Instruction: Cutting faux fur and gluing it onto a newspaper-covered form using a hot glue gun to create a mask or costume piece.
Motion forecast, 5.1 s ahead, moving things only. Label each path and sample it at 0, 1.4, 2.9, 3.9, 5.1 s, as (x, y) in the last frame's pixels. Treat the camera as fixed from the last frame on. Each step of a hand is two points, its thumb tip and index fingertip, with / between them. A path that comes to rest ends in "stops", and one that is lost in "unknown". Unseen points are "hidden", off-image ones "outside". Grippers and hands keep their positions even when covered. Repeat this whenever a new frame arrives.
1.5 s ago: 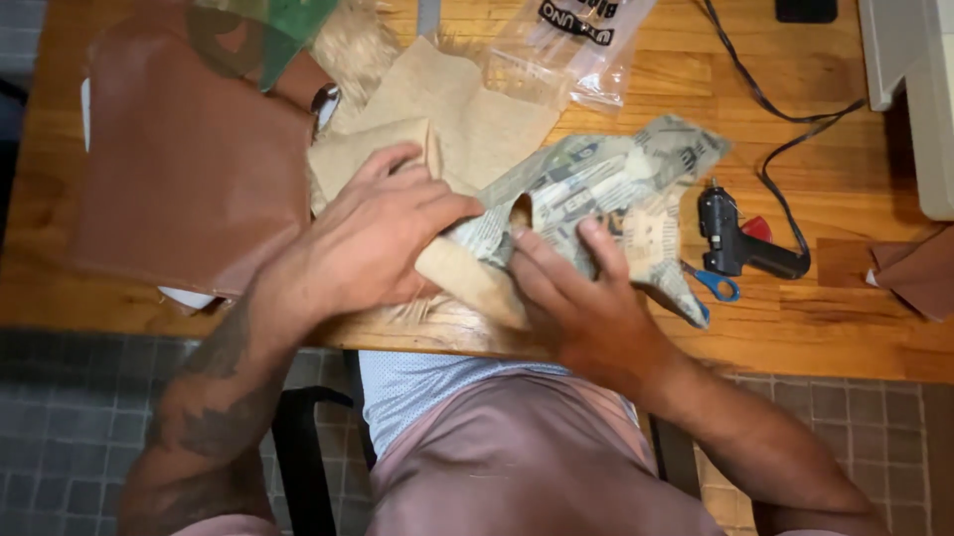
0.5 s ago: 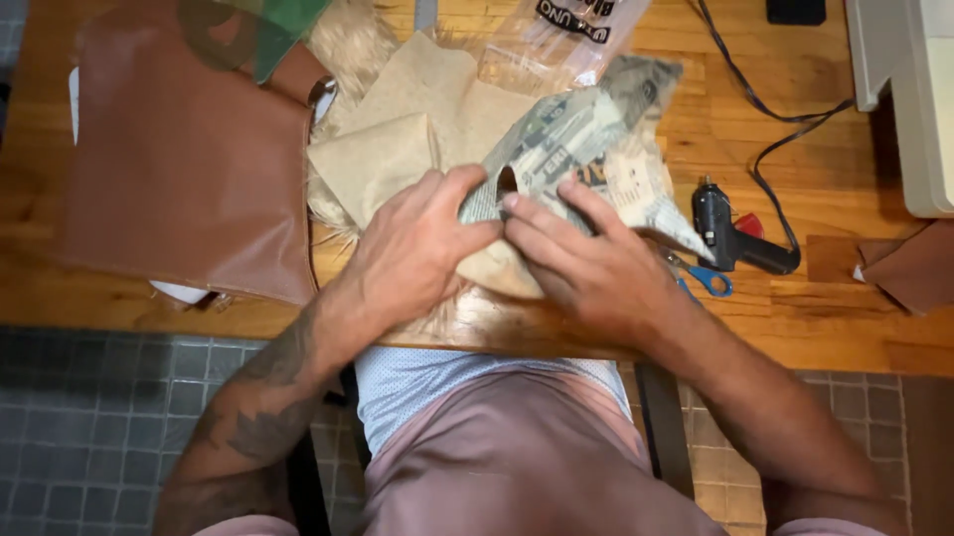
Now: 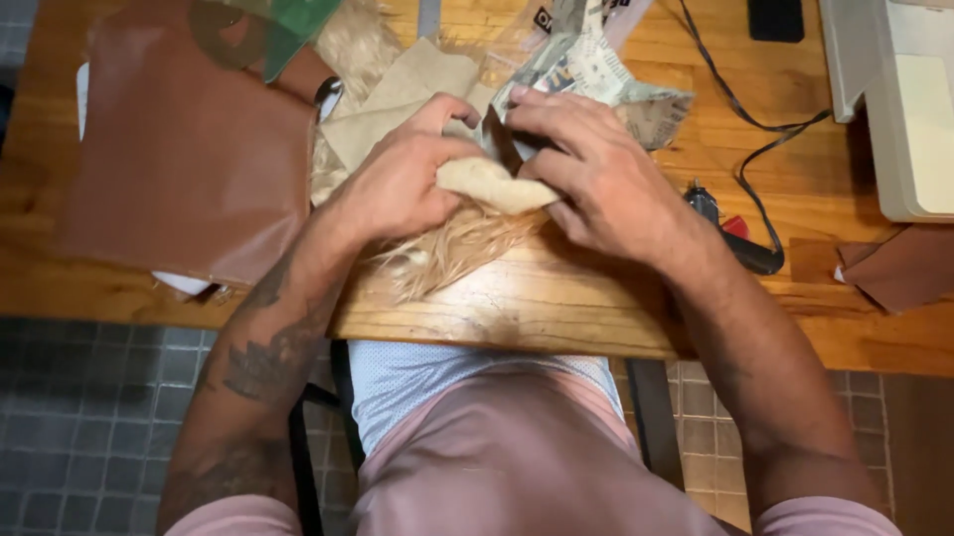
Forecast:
newspaper-covered mask form: (581, 74) (557, 114) (592, 147) (587, 49) (556, 51)
long beige faux fur piece: (447, 186) (426, 142) (449, 182) (436, 266) (348, 237)
left hand: (479, 193)/(490, 181) (470, 227)/(497, 206) (509, 260)/(524, 252) (313, 274)/(322, 273) (524, 227)/(505, 165)
right hand: (534, 185)/(524, 172) (522, 304)/(534, 281) (577, 246)/(567, 224) (588, 152)/(602, 130) (577, 165)/(589, 141)

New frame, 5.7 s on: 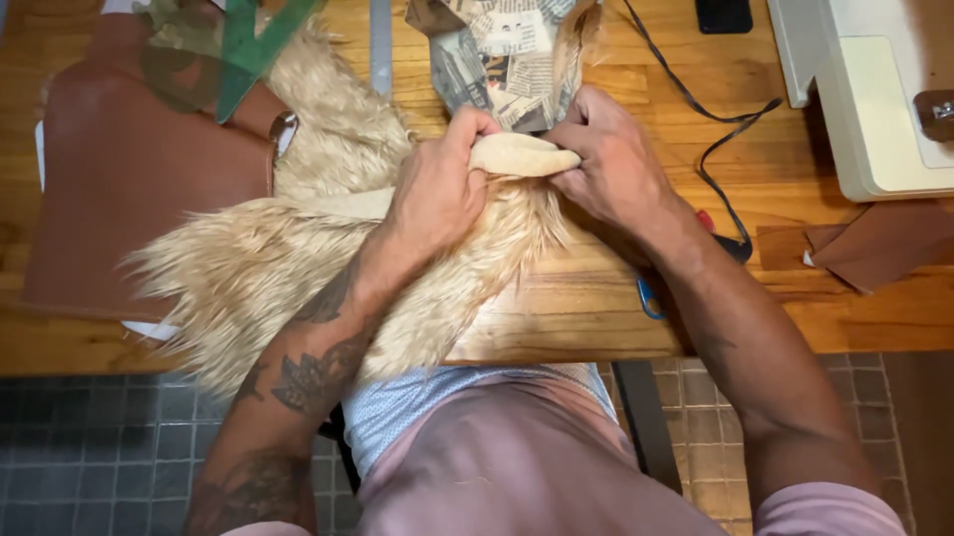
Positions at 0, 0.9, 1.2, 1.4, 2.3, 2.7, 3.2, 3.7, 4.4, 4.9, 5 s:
newspaper-covered mask form: (510, 60) (507, 53) (499, 51) (501, 54) (512, 60) (514, 60) (559, 80) (588, 86) (615, 104) stops
long beige faux fur piece: (320, 261) (324, 258) (321, 261) (326, 259) (329, 253) (328, 246) (323, 244) (328, 234) (332, 222) (340, 227) (338, 230)
blue-handled scissors: (645, 290) (645, 290) (645, 290) (645, 290) (623, 252) (617, 242) (631, 273) (632, 306) (660, 227) (614, 300) (618, 299)
left hand: (472, 167)/(492, 134) (531, 168)/(507, 148) (526, 171)/(500, 152) (525, 175)/(501, 150) (529, 184)/(539, 173) (496, 184)/(520, 147) (516, 194)/(532, 174) (532, 186)/(556, 178) (534, 186)/(545, 159) (535, 197)/(540, 139) (518, 209)/(524, 132)
right hand: (520, 177)/(541, 151) (571, 111)/(571, 107) (557, 115)/(554, 100) (561, 115)/(551, 95) (631, 204)/(630, 185) (643, 294)/(624, 270) (646, 335)/(631, 298) (685, 340)/(657, 291) (727, 249)/(709, 216) (654, 316)/(638, 299) (653, 319)/(640, 305)

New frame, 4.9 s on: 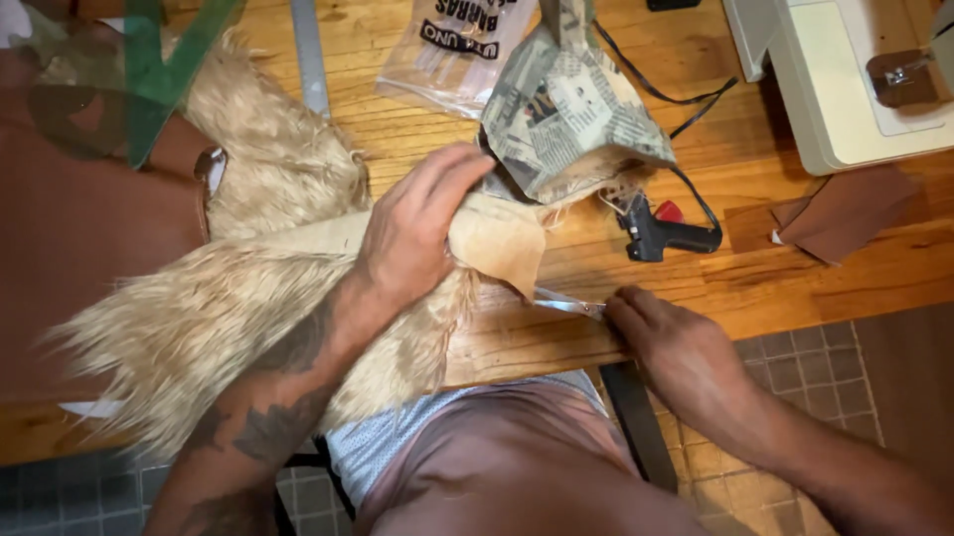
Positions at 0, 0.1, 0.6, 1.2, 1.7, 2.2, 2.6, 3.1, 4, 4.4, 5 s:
newspaper-covered mask form: (569, 116) (568, 117) (570, 121) (635, 135) (517, 12) outside (354, 92) (299, 101) (215, 156) (205, 155) (205, 155)
long beige faux fur piece: (283, 283) (282, 285) (313, 355) (502, 353) (487, 278) (452, 209) (470, 264) (456, 203) (406, 259) (376, 260) (385, 235)
black hot glue gun: (654, 231) (654, 231) (648, 231) (723, 216) (901, 140) outside (578, 171) (672, 125) (641, 160) stops
clear plastic bag of glue sticks: (459, 39) (459, 39) (459, 39) (459, 39) (459, 39) (459, 39) (459, 39) (459, 39) (458, 24) (461, 16) outside
left hand: (494, 219)/(491, 160) (478, 232)/(472, 154) (447, 322)/(468, 306) (549, 262)/(563, 223) (494, 127)/(459, 94) outside/(337, 14) (423, 159)/(414, 189) (350, 196)/(363, 190) (208, 260)/(219, 246) (491, 210)/(489, 185) (454, 83)/(460, 90)
right hand: (630, 324)/(612, 307) (630, 325)/(615, 312) (687, 276)/(678, 206) (702, 237)/(712, 218) (831, 155)/(854, 122) outside (574, 186)/(554, 214) (639, 144)/(660, 131) (449, 123)/(461, 105) (458, 80)/(457, 89) (478, 62)/(477, 72)

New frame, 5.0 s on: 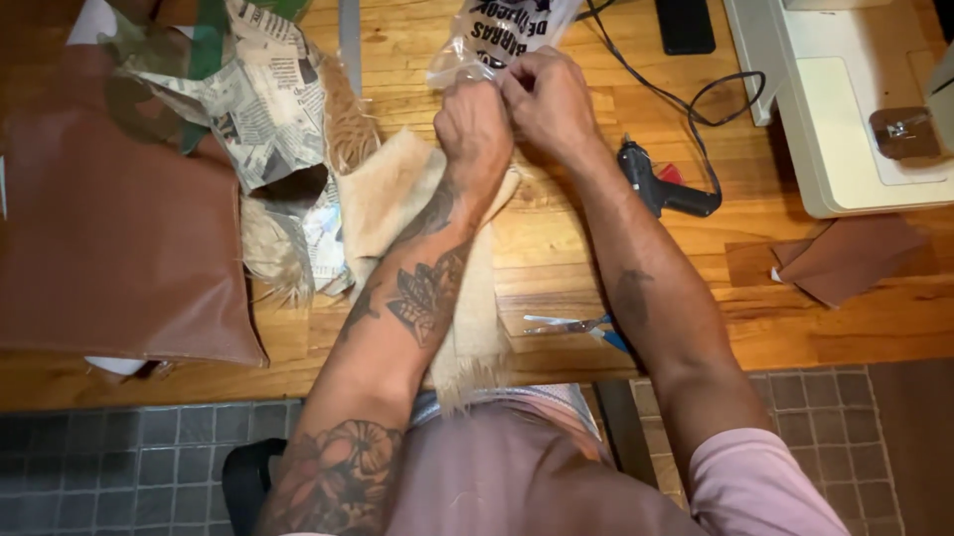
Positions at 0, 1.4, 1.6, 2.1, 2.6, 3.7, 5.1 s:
black hot glue gun: (651, 182) hidden (637, 164) (628, 180) (587, 128) (491, 119) (555, 158)
clear plastic bag of glue sticks: (504, 27) (500, 52) stops
long translucent glue stick: hidden hidden hidden (687, 205) (643, 255) (688, 269) (761, 254)
left hand: (483, 102)/(488, 109) (691, 186)/(679, 161) (749, 278)/(751, 265) (611, 230)/(607, 215) (559, 178)/(572, 171) (465, 156)/(507, 144) (537, 202)/(513, 173)
right hand: (504, 84)/(503, 92) (562, 139)/(558, 112) (654, 190)/(651, 174) (663, 217)/(670, 186) (596, 201)/(605, 180) (624, 235)/(633, 202) (618, 194)/(639, 181)

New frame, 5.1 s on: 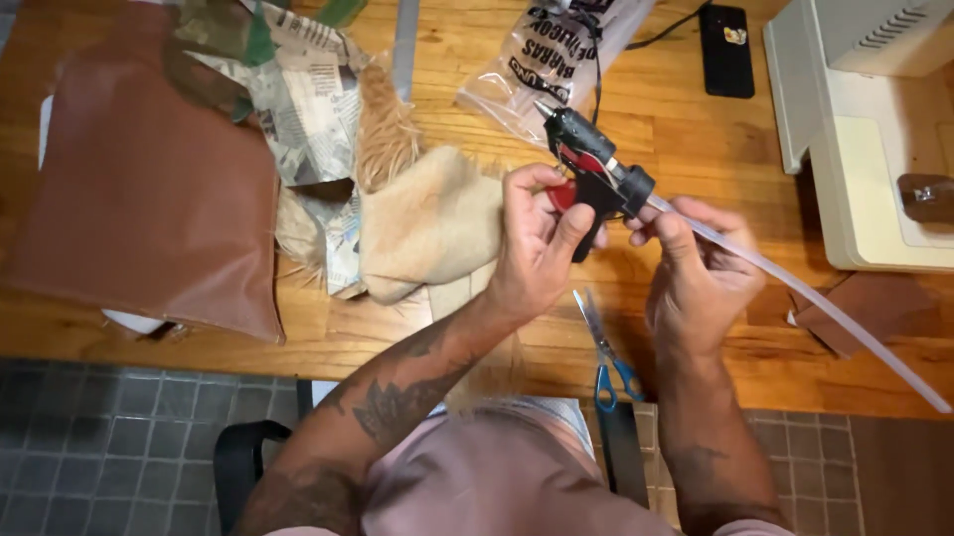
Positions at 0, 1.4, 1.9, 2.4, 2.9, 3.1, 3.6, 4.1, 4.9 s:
black hot glue gun: (596, 171) (615, 197) (607, 212) (461, 259) (370, 259) (362, 263) (376, 278) (378, 290) (374, 305)
long translucent glue stick: (797, 286) (745, 333) (744, 331) (659, 342) (519, 392) (509, 397) (518, 407) (514, 412) (512, 432)
left hand: (583, 209)/(561, 178) (601, 239)/(587, 206) (607, 251)/(603, 226) (470, 292)/(463, 262) (383, 280)/(404, 265) (377, 277)/(397, 267) (424, 327)/(385, 279) (448, 348)/(388, 296) (443, 371)/(401, 315)
right hand: (662, 211)/(683, 202) (674, 248)/(680, 245) (661, 246)/(670, 237) (521, 271)/(545, 259) (397, 275)/(418, 260) (383, 278)/(403, 264) (389, 298)/(408, 287) (390, 309)/(405, 299) (387, 323)/(399, 321)

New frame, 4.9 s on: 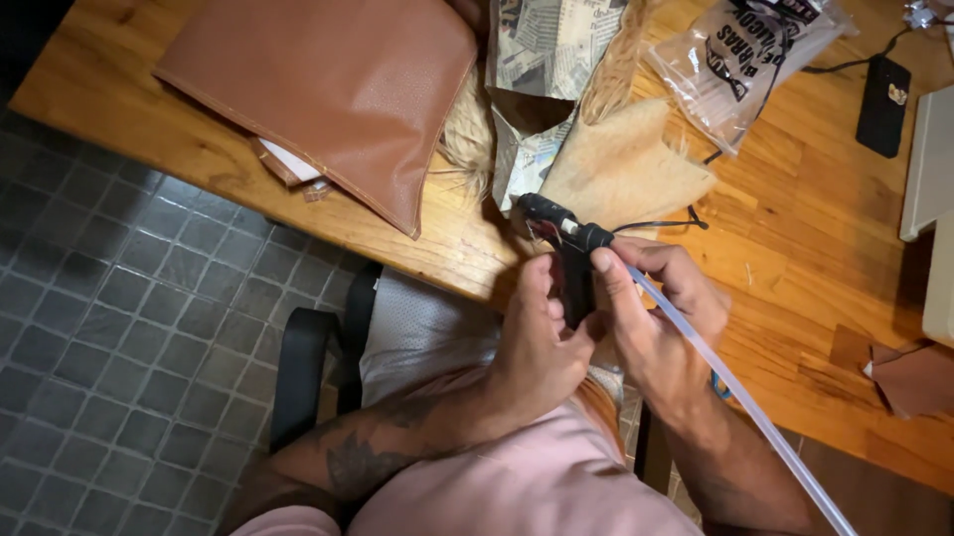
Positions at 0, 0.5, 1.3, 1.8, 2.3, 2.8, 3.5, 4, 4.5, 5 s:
black hot glue gun: (566, 232) (568, 212) (585, 182) (605, 180) (613, 177) (621, 170) (629, 164) (630, 162) (614, 180) (599, 197)
long translucent glue stick: (733, 387) (736, 374) (711, 362) (712, 355) (721, 351) (722, 352) (702, 345) (691, 338) (691, 346) (713, 353)
left hand: (601, 316)/(566, 252) (611, 292)/(567, 232) (616, 269)/(576, 208) (623, 268)/(583, 207) (624, 263)/(598, 203) (625, 258)/(605, 202) (625, 258)/(610, 193) (622, 253)/(610, 188) (622, 272)/(598, 208) (625, 286)/(595, 237)
right hand: (604, 252)/(617, 254) (605, 225)/(618, 229) (615, 200)/(625, 208) (635, 197)/(645, 206) (647, 196)/(656, 204) (651, 196)/(662, 206) (651, 189)/(661, 202) (647, 185)/(661, 199) (636, 201)/(648, 216) (619, 217)/(638, 222)

